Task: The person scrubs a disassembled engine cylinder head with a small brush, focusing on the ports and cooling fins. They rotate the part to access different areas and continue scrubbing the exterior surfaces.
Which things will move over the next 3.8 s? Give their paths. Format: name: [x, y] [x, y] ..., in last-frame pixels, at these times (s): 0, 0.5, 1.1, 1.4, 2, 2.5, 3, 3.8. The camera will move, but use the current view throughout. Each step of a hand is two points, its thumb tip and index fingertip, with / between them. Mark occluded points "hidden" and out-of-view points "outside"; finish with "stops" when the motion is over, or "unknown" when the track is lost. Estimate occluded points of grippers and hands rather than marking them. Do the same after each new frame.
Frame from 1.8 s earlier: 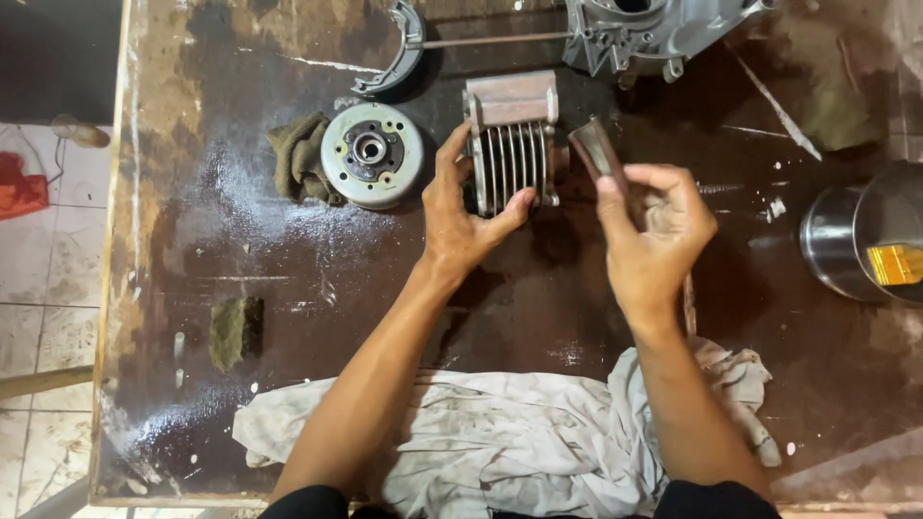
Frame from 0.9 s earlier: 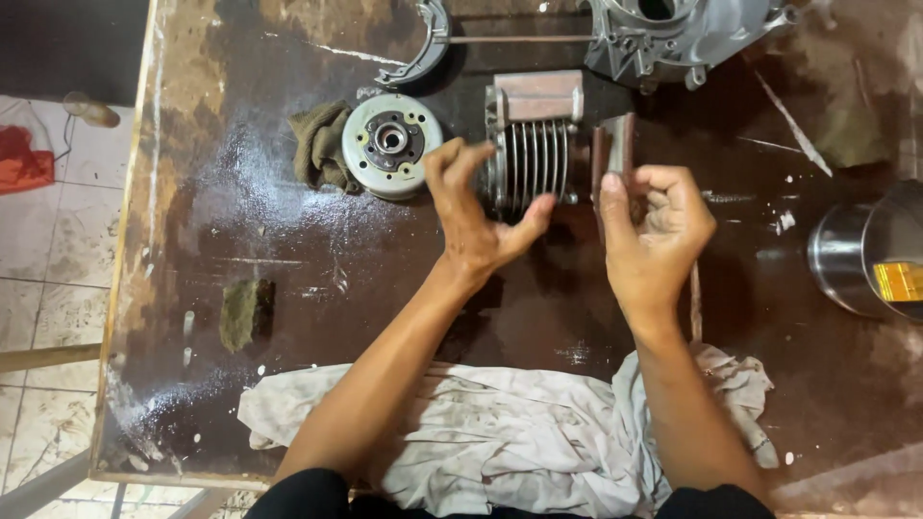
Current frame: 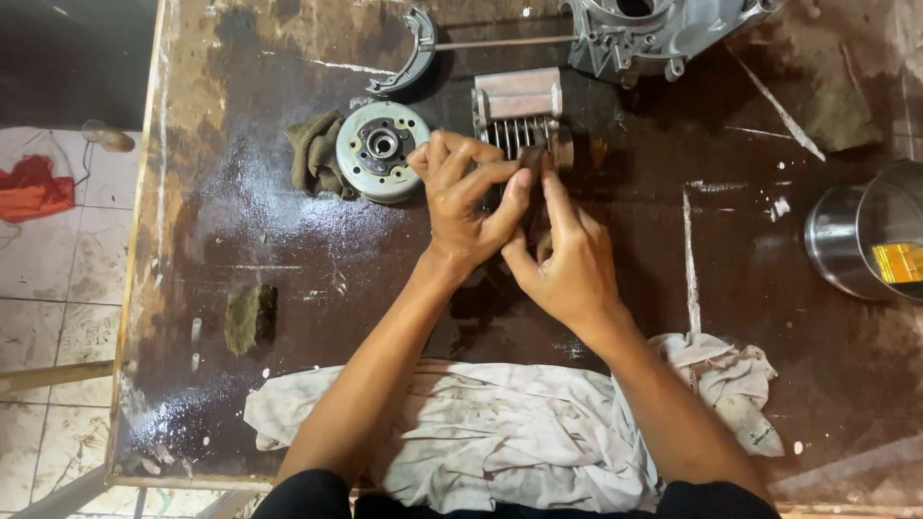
folded brown sandpaper: [534, 190] [554, 182] [544, 178] [558, 176] [558, 187] [555, 169] [554, 161] [551, 149]
left hand: [527, 176]/[517, 169] [517, 172]/[526, 139] [527, 172]/[528, 121] [534, 181]/[529, 134] [529, 188]/[541, 149] [528, 180]/[473, 134] [531, 188]/[478, 158] [510, 186]/[501, 173]
right hand: [510, 228]/[548, 151] [543, 228]/[529, 204] [524, 210]/[534, 191] [548, 186]/[561, 183] [536, 208]/[551, 201] [544, 180]/[554, 162] [537, 184]/[556, 206] [536, 137]/[557, 166]

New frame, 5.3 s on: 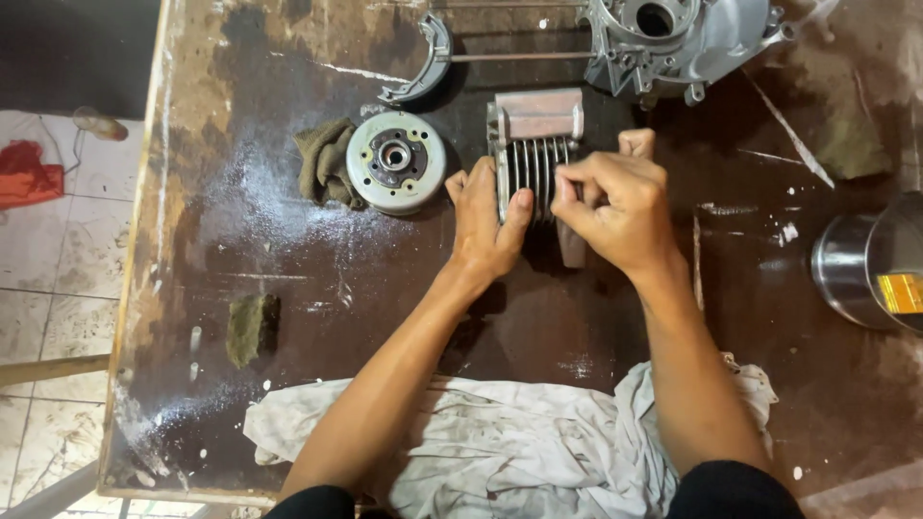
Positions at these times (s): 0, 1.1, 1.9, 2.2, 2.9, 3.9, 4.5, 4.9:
folded brown sandpaper: [571, 228] [589, 217] [571, 230] [570, 201] [569, 207] [615, 206] [570, 226] [576, 206]
right hand: [562, 172]/[571, 175] [572, 168]/[577, 158] [556, 195]/[570, 170] [562, 148]/[578, 141] [562, 154]/[579, 158] [624, 141]/[628, 137] [558, 173]/[570, 174] [569, 145]/[580, 151]

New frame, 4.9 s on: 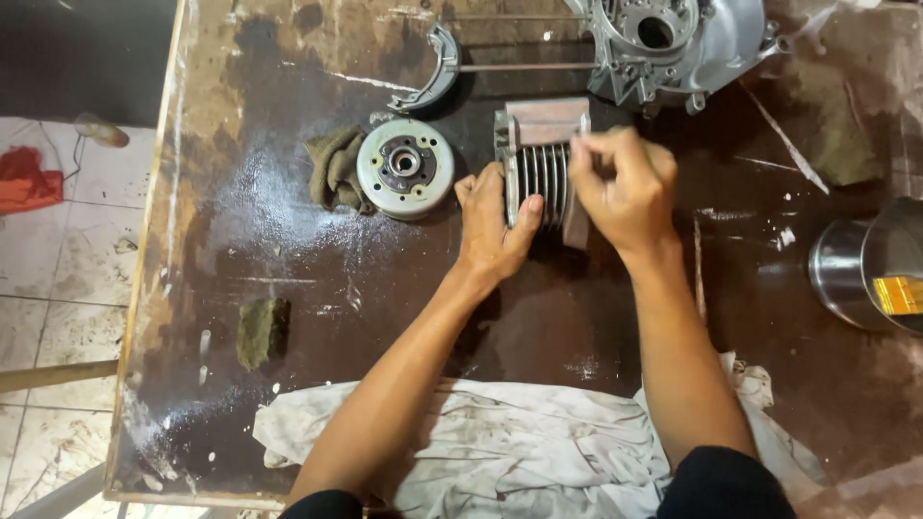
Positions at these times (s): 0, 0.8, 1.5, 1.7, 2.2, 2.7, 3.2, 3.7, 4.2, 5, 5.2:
folded brown sandpaper: [577, 206] [572, 206] [572, 229] [576, 227] [590, 242] [658, 196] [590, 189] [577, 190] [580, 209] [593, 198] [592, 204]
right hand: [570, 147]/[581, 153] [578, 139]/[594, 146] [563, 163]/[580, 171] [560, 209]/[570, 176] [555, 188]/[576, 187] [644, 153]/[669, 149] [579, 206]/[598, 176] [557, 231]/[593, 167] [558, 245]/[596, 214] [578, 223]/[602, 187] [574, 235]/[594, 191]

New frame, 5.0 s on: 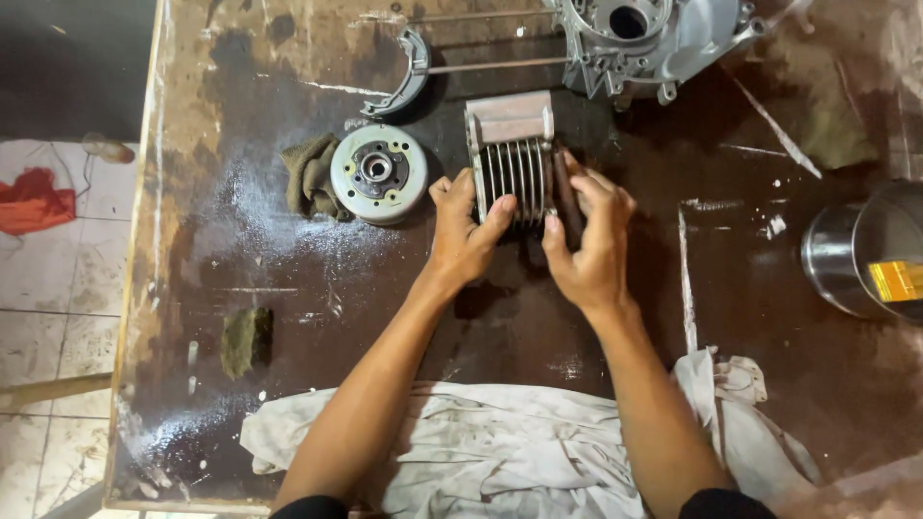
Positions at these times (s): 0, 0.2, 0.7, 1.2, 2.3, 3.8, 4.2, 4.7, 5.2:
folded brown sandpaper: [567, 198] [566, 204] [559, 189] [562, 200] [581, 205] [588, 197] [588, 185] [580, 149] [552, 152]
left hand: [514, 200]/[501, 192] [511, 200]/[504, 190] [494, 186]/[487, 202] [493, 187]/[488, 199] [488, 187]/[494, 191] stops
right hand: [553, 224]/[575, 187] [551, 236]/[565, 191] [585, 229]/[558, 197] [568, 229]/[557, 197] [575, 226]/[584, 173] [561, 230]/[553, 195] [581, 205]/[581, 163] [562, 167]/[562, 140] [533, 161]/[564, 108]

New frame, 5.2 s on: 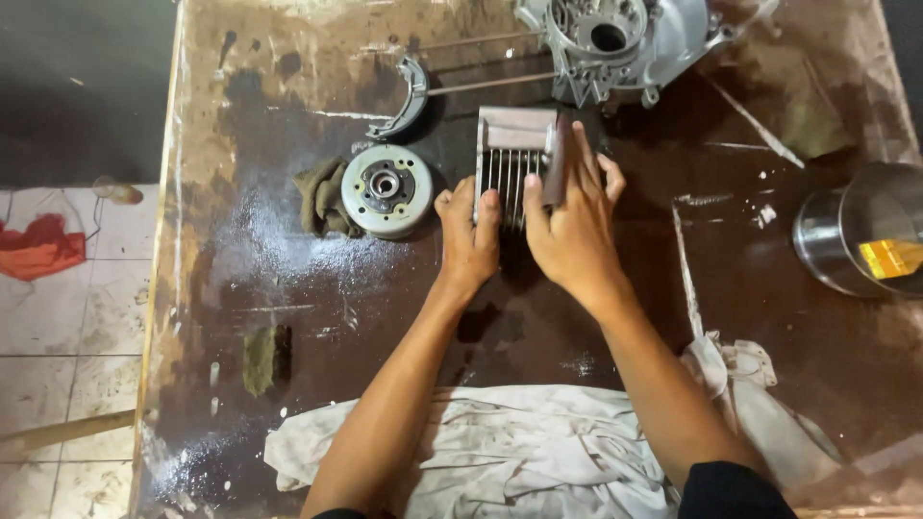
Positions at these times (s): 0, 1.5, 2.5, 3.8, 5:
folded brown sandpaper: [555, 159] [564, 174] [519, 162] [505, 182] [488, 151]
left hand: [494, 195]/[498, 192] [502, 195]/[477, 168] [503, 198]/[481, 172] [496, 195]/[490, 193] [493, 198]/[487, 192]
right hand: [539, 167]/[564, 118] [566, 179]/[542, 124] [514, 171]/[501, 118] [501, 193]/[510, 170] [479, 170]/[479, 124]

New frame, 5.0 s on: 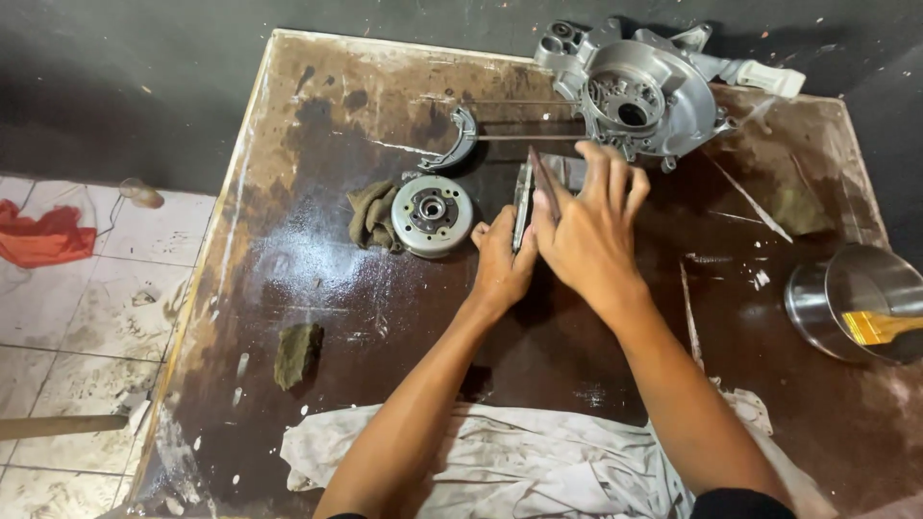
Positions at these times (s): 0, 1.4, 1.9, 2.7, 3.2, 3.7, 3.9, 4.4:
folded brown sandpaper: [545, 185] [562, 185] [544, 185] [556, 197] [542, 194] [555, 184] [577, 176] [546, 195]
right hand: [536, 199]/[539, 162] [561, 202]/[559, 177] [537, 207]/[542, 167] [558, 209]/[555, 176] [542, 201]/[548, 180] [543, 203]/[549, 154] [562, 196]/[560, 159] [551, 211]/[546, 175]

